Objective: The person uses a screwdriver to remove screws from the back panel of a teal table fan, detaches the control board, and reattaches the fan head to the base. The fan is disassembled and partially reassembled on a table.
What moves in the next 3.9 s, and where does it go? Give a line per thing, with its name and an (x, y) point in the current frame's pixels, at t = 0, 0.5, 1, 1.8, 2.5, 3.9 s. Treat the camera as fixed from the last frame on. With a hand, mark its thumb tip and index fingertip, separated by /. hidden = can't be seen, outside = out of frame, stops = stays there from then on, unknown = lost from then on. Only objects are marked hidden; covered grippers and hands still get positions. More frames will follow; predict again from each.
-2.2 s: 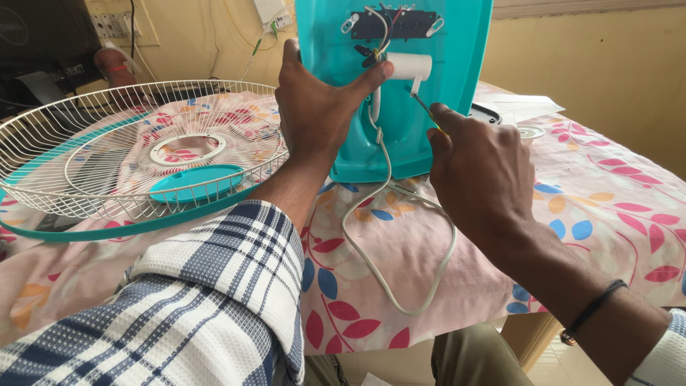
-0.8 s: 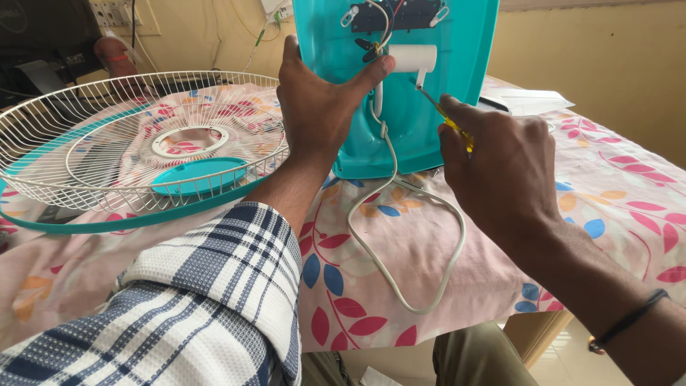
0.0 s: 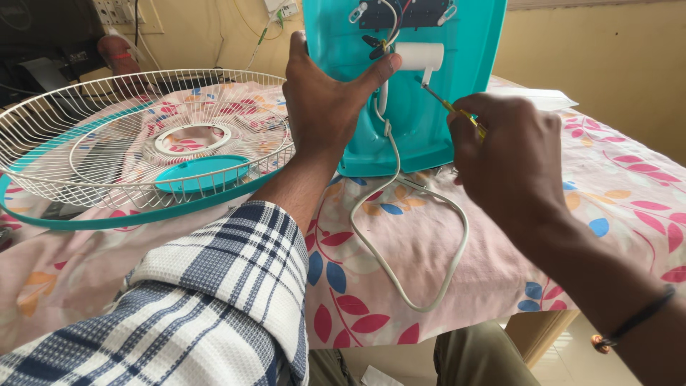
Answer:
yellow-handled screwdriver: (459, 114) (461, 114) (454, 144) (459, 123) (453, 145) (453, 126)
right hand: (455, 119)/(454, 113) (451, 128)/(452, 112) (455, 116)/(434, 139) (453, 132)/(454, 102) (457, 120)/(429, 131) (450, 134)/(441, 150)

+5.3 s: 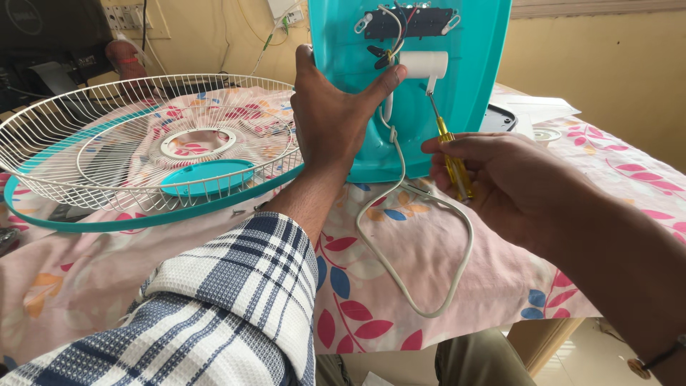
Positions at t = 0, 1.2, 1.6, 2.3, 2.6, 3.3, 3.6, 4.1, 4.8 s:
yellow-handled screwdriver: (450, 155) (470, 129) (464, 126) (462, 134) (467, 133) (470, 139) (464, 146) (464, 140) (463, 149)
left hand: (403, 70)/(344, 55) (409, 68)/(323, 64) (410, 71)/(318, 65) (407, 71)/(321, 71) (408, 72)/(326, 75) stops
right hand: (448, 138)/(426, 150) (465, 141)/(458, 109) (471, 128)/(456, 140) (458, 145)/(467, 120) (460, 142)/(470, 126) (477, 126)/(469, 139) (453, 140)/(447, 133) (451, 150)/(454, 134) (453, 159)/(449, 145)

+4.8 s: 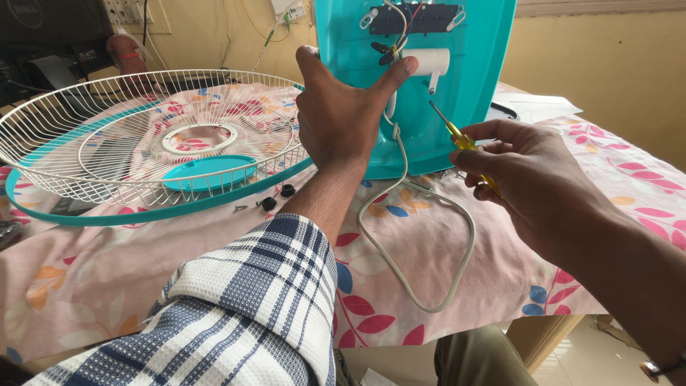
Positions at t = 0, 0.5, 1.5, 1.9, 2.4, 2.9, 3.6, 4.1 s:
yellow-handled screwdriver: (466, 146) (486, 163) (483, 190) stops
white cylindrical capacitor: (429, 61) (429, 61) (429, 61) (429, 61) (426, 67) (427, 69) (425, 71) (418, 76)
small metal screw: (432, 90) (432, 90) (432, 90) (427, 95) (427, 96) (433, 90) (432, 90) (463, 137)
left hand: (415, 65)/(330, 67) (415, 67)/(330, 66) (412, 69)/(322, 69) (411, 69)/(325, 73) (412, 69)/(329, 72) (416, 71)/(322, 63) (414, 75)/(326, 64) (408, 78)/(325, 68)
right hand: (455, 156)/(452, 142) (484, 175)/(487, 161) (442, 107)/(434, 116) (434, 98)/(431, 106) (431, 93)/(424, 104) (444, 88)/(427, 99) (437, 83)/(437, 98) (470, 147)/(462, 154)

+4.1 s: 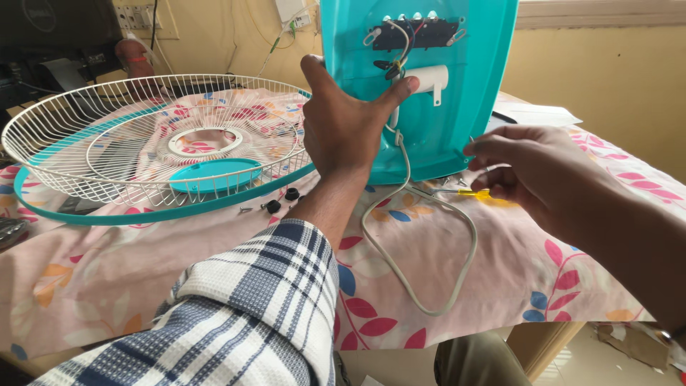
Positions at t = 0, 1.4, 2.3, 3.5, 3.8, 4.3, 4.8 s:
left hand: (417, 81)/(335, 71) (415, 82)/(338, 71) (416, 86)/(334, 69) (413, 97)/(337, 66) stops
right hand: (477, 150)/(470, 157) (505, 166)/(505, 161) (442, 80)/(484, 6) (462, 22)/(448, 3) (464, 23)/(452, 15) (468, 14)/(458, 17) (476, 24)/(461, 16)

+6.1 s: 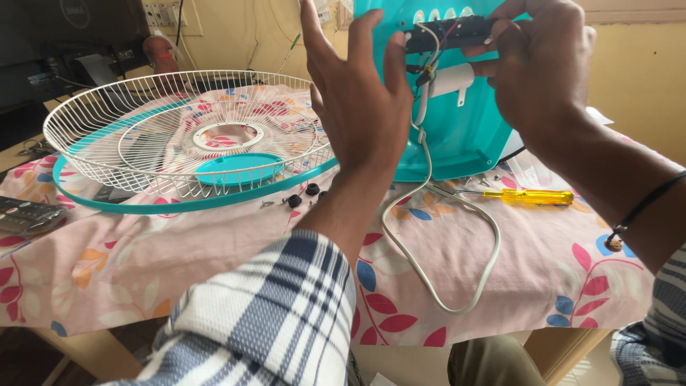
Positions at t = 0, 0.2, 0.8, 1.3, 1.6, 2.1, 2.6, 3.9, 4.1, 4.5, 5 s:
black switch control board: (448, 34) (447, 37) (446, 71) (457, 130) (463, 147) (484, 138) (480, 150) (454, 198) (457, 199) stops
white cylindrical capacitor: (451, 79) (451, 81) (451, 100) (450, 162) (449, 175) (455, 171) (435, 186) (415, 195) stops
white power cord: (415, 267) (415, 267) (415, 267) (420, 274) (421, 268) (420, 270) (420, 270) (424, 272) (424, 272) (424, 272) (399, 276)
left hand: (399, 38)/(377, 10) (398, 34)/(390, 40) (396, 79)/(392, 91) (418, 116)/(402, 140) (404, 121)/(417, 154) (424, 122)/(427, 128) (419, 131)/(426, 136) (371, 144)/(348, 144) (418, 139)/(383, 137) (474, 161)/(408, 143) (475, 129)/(452, 136)
right hand: (501, 21)/(489, 20) (501, 27)/(491, 28) (496, 66)/(491, 62) (499, 143)/(488, 143) (493, 166)/(486, 165) (491, 171)/(490, 157) (463, 186)/(476, 164) (440, 224)/(435, 157) (437, 219)/(442, 140) (449, 209)/(461, 138) (444, 216)/(460, 166)

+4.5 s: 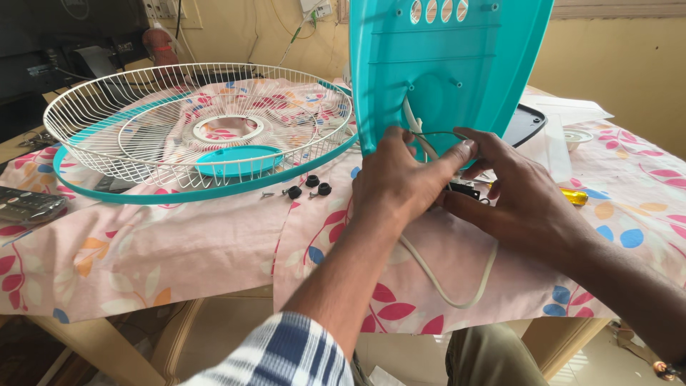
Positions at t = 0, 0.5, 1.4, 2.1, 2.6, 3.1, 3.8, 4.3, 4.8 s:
teal table fan base: (445, 77) (445, 77) (446, 79) (441, 79) (411, 80) (418, 82) (416, 81) stops
black switch control board: (461, 191) (458, 190) (436, 186) (451, 191) stops
white power cord: (420, 263) (395, 267) stops
left hand: (471, 152)/(405, 135) (472, 119)/(449, 128) (363, 106)/(372, 133) (363, 145)/(351, 141) (328, 139)/(323, 133) (331, 133)/(333, 138) (313, 148)/(317, 144) (276, 158)/(280, 153) (287, 140)/(275, 134)
right hand: (446, 200)/(458, 129) (441, 207)/(457, 157) (446, 192)/(472, 139) (521, 146)/(543, 112) (479, 167)/(479, 128) (479, 164)/(493, 122) (467, 132)/(468, 109) (464, 142)/(460, 120) (461, 145)/(461, 116)

